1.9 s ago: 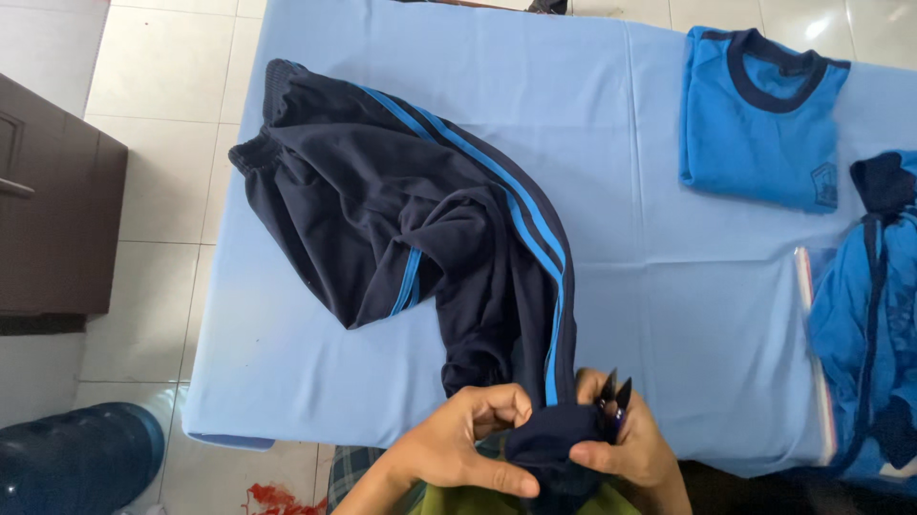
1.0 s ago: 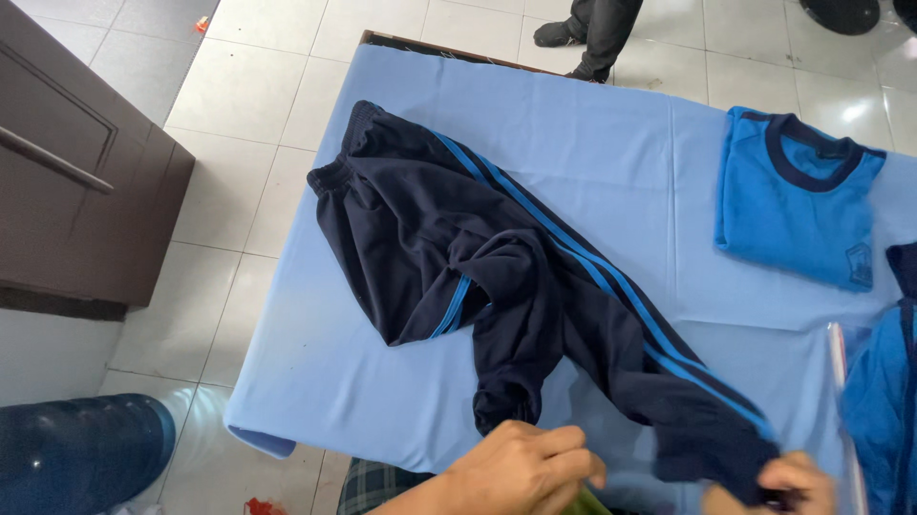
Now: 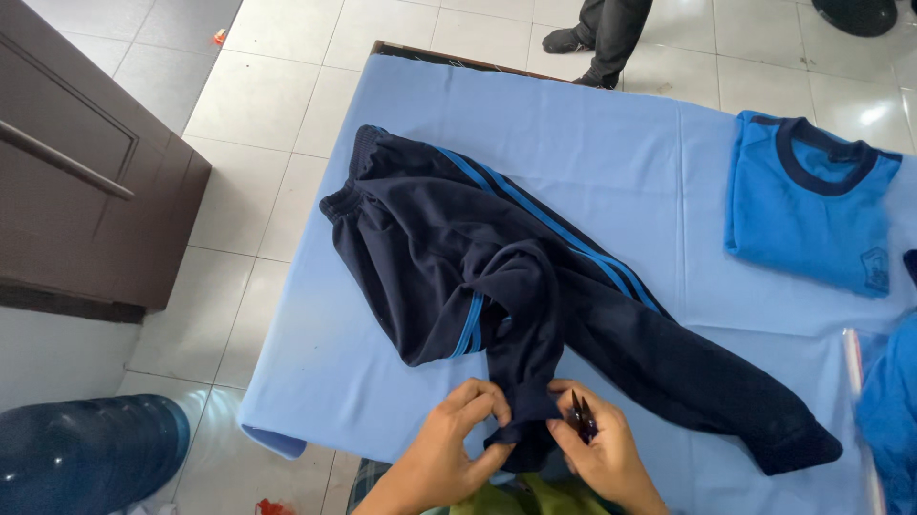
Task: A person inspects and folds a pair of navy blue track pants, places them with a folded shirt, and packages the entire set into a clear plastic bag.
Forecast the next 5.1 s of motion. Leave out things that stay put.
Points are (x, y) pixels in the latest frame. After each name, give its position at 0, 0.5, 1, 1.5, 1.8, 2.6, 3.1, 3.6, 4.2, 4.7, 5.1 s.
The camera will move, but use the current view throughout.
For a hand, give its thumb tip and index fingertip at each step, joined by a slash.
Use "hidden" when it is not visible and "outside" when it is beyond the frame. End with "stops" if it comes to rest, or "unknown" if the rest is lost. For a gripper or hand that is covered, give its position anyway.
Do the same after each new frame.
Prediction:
navy track pants with blue stripes: (516, 279) (533, 287) (539, 296) (564, 307) (603, 335) (633, 361) (675, 230) (583, 325) (574, 330) (573, 330) (569, 324)
black thread snips: (582, 418) (614, 442) (747, 510) (818, 459) (875, 418) (779, 380) outside (784, 434) (636, 395) (648, 432) (642, 440)
left hand: (512, 451)/(504, 437) (547, 497)/(541, 467) (550, 470)/(556, 436) (392, 234)/(350, 242) (515, 375)/(569, 407) (502, 407)/(511, 416) (405, 134)/(411, 154) (418, 336)/(438, 344) (495, 412)/(462, 315) (448, 368)/(451, 365) (524, 443)/(504, 412)
right hand: (551, 428)/(573, 438) (558, 466)/(572, 444) (716, 487)/(714, 506) outside (839, 382)/(811, 367) (749, 388)/(755, 370) outside (739, 406)/(757, 400) (584, 409)/(598, 364) (589, 443)/(609, 400) (588, 456)/(643, 360)

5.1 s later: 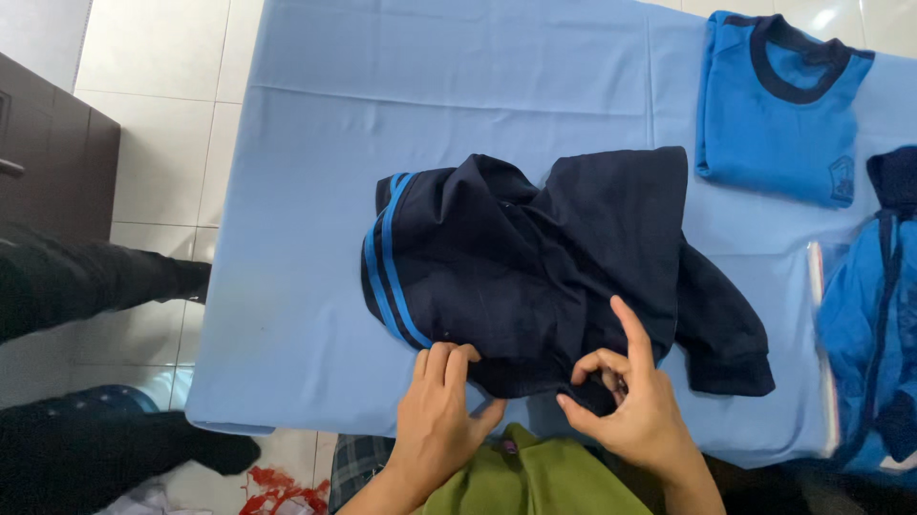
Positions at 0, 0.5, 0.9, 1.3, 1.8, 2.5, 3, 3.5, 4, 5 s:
navy track pants with blue stripes: (537, 272) (541, 282) (536, 297) (524, 296) (529, 286) (530, 294) (528, 294) (536, 291) (536, 291) (539, 267)
black thread snips: (619, 386) (612, 402) (545, 207) (557, 214) (585, 207) (592, 205) (589, 205) (598, 206) (766, 464) (580, 306)
left hand: (499, 402)/(476, 375) (453, 333)/(451, 328) (431, 353)/(389, 303) (417, 356)/(382, 313) (410, 348)/(385, 313) (399, 323)/(379, 298) (382, 304)/(380, 318) (321, 339)/(338, 370) (317, 494)/(325, 509) (523, 332)/(521, 310)
right hand: (565, 408)/(617, 304) (561, 430)/(567, 419) (503, 230)/(507, 210) (512, 221)/(515, 220) (543, 209)/(543, 219) (568, 206)/(571, 232) (566, 200)/(565, 223) (565, 206)/(569, 222) (720, 466)/(761, 506) (547, 308)/(555, 291)

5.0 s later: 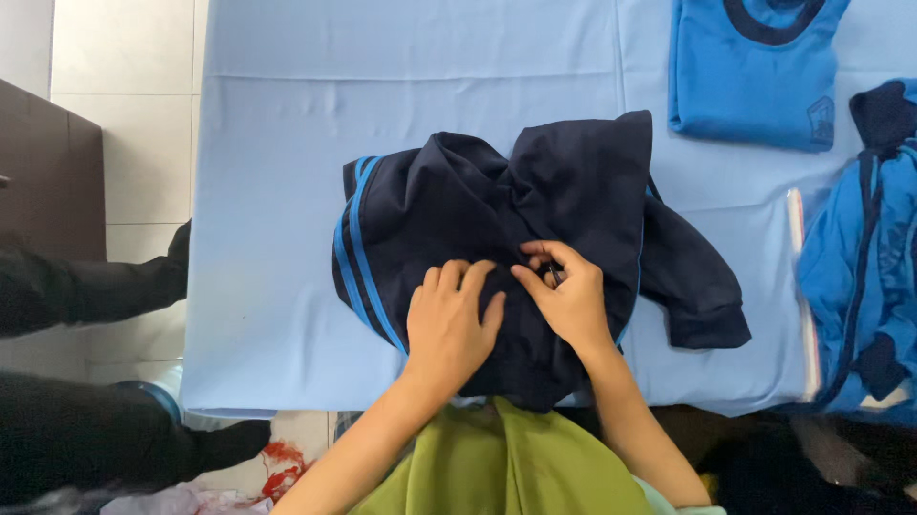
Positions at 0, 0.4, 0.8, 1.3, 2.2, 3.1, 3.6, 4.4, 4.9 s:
navy track pants with blue stripes: (513, 236) (508, 244) (507, 226) (503, 244) (509, 254) (527, 248) (519, 238) (523, 249) (517, 243)
black thread snips: (553, 272) (562, 264) (524, 256) (549, 249) (663, 267) (582, 375) (591, 313) (622, 274) (580, 281)
left hand: (494, 301)/(490, 280) (465, 309)/(479, 244) (467, 309)/(458, 239) (463, 317)/(412, 258) (469, 315)/(419, 253) (474, 339)/(446, 303) (431, 288)/(447, 291) (383, 308)/(446, 292) (421, 326)/(424, 274)
right hand: (520, 277)/(528, 259) (529, 275)/(528, 265) (497, 264)/(496, 248) (519, 251)/(520, 247) (629, 257)/(632, 270) (528, 392)/(558, 392) (566, 316)/(565, 304) (582, 335)/(567, 269) (539, 314)/(535, 274)

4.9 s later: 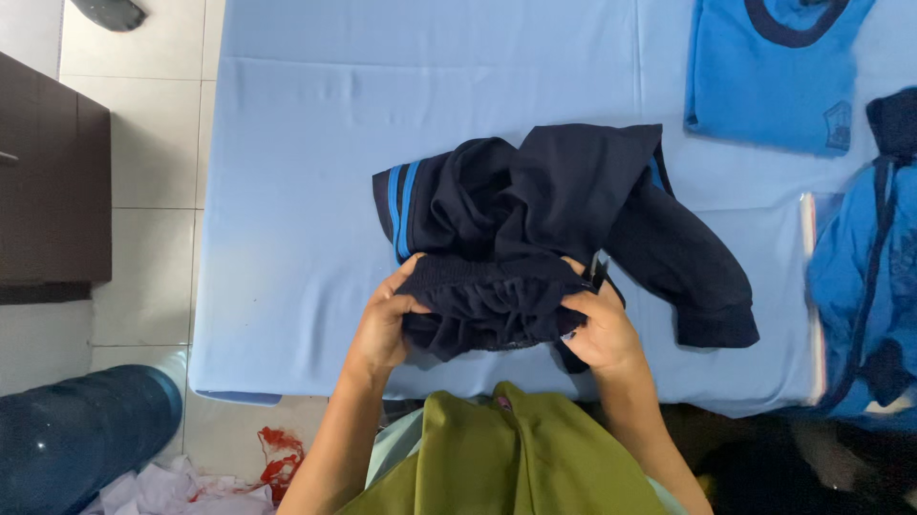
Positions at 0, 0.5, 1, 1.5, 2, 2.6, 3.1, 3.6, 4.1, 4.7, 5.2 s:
navy track pants with blue stripes: (530, 236) (531, 234) (528, 237) (531, 232) (529, 233) (529, 232) (530, 236) (528, 246) (531, 249) (542, 252) (543, 251)
black thread snips: (595, 275) (564, 305) (577, 313) (559, 338) (552, 326) (524, 326) (514, 323) (549, 307) (587, 289) (594, 278) (600, 269)
left hand: (432, 316)/(435, 264) (439, 320)/(444, 266) (429, 333)/(447, 273) (498, 321)/(497, 312) (492, 315)/(487, 323) (497, 322)/(484, 328) (502, 325)/(485, 330) (315, 342)/(328, 361) (451, 339)/(458, 309) (420, 284)/(459, 281) (424, 299)/(467, 306)
right hand: (552, 307)/(549, 267) (500, 305)/(525, 277) (531, 302)/(538, 307) (520, 318)/(524, 329) (541, 340)/(540, 330) (519, 342)/(530, 338) (518, 341)/(527, 341) (628, 325)/(607, 319) (556, 298)/(549, 302) (581, 266)/(524, 264) (621, 277)/(562, 260)

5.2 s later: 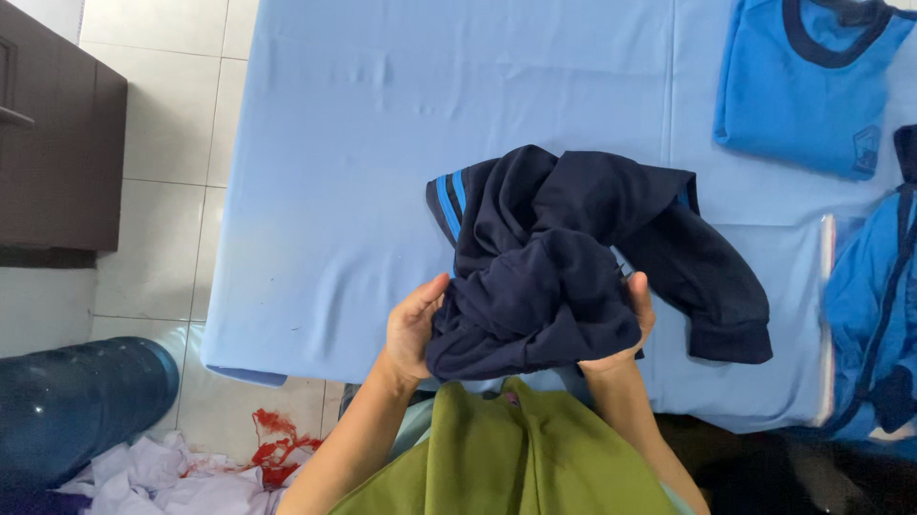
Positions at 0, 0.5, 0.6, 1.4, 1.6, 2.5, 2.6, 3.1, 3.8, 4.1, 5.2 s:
navy track pants with blue stripes: (566, 250) (561, 249) (561, 249) (553, 250) (552, 251) (546, 255) (547, 256) (552, 255) (547, 256) (551, 248) (556, 244)
black thread snips: (625, 272) (643, 279) (671, 312) (599, 334) (594, 340) (517, 346) (513, 339) (519, 324) (606, 335) (573, 321) (611, 309)
left hand: (442, 290)/(486, 300) (465, 287)/(506, 298) (481, 282)/(507, 299) (468, 291)/(511, 292) (502, 341)/(487, 309) (474, 345)/(476, 354) (481, 350)/(479, 358) (490, 357)/(490, 368) (333, 418)/(336, 418) (475, 359)/(475, 328) (441, 315)/(460, 307)
right hand: (644, 282)/(587, 260) (597, 276)/(604, 260) (621, 279)/(634, 277) (541, 342)/(548, 355) (535, 347)/(543, 361) (510, 367)/(522, 358) (509, 360)/(526, 353) (517, 342)/(536, 352) (545, 332)/(555, 314) (521, 312)/(529, 295) (575, 307)/(564, 317)

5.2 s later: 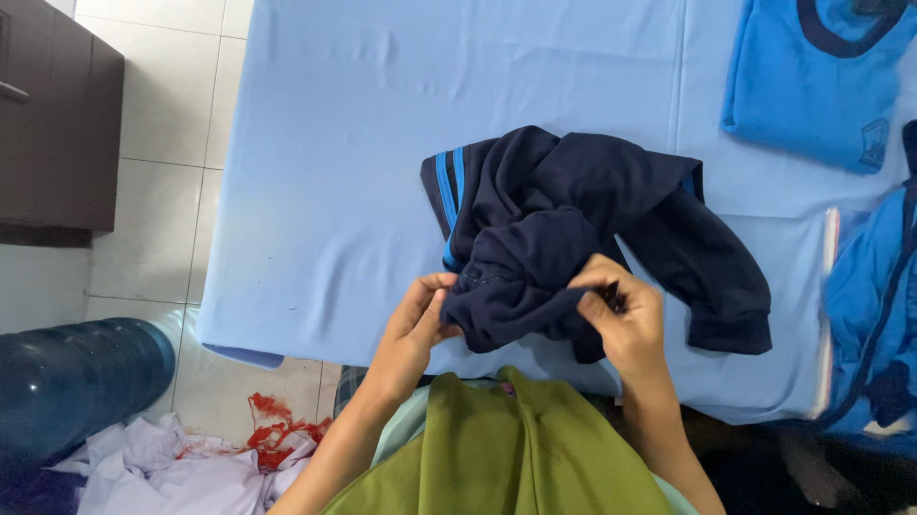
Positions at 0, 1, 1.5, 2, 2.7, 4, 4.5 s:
navy track pants with blue stripes: (559, 229) (554, 246) (568, 254) (597, 256) (682, 206) hidden hidden
black thread snips: (613, 296) (608, 296) (602, 312) (637, 297) outside hidden hidden
left hand: (440, 300)/(459, 292) (436, 352)/(445, 328) (469, 374)/(491, 338) (420, 339)/(428, 254) (392, 141)/outside unknown
right hand: (576, 293)/(564, 303) (567, 302)/(555, 296) (550, 340)/(557, 280) (592, 311)/(602, 270) outside unknown

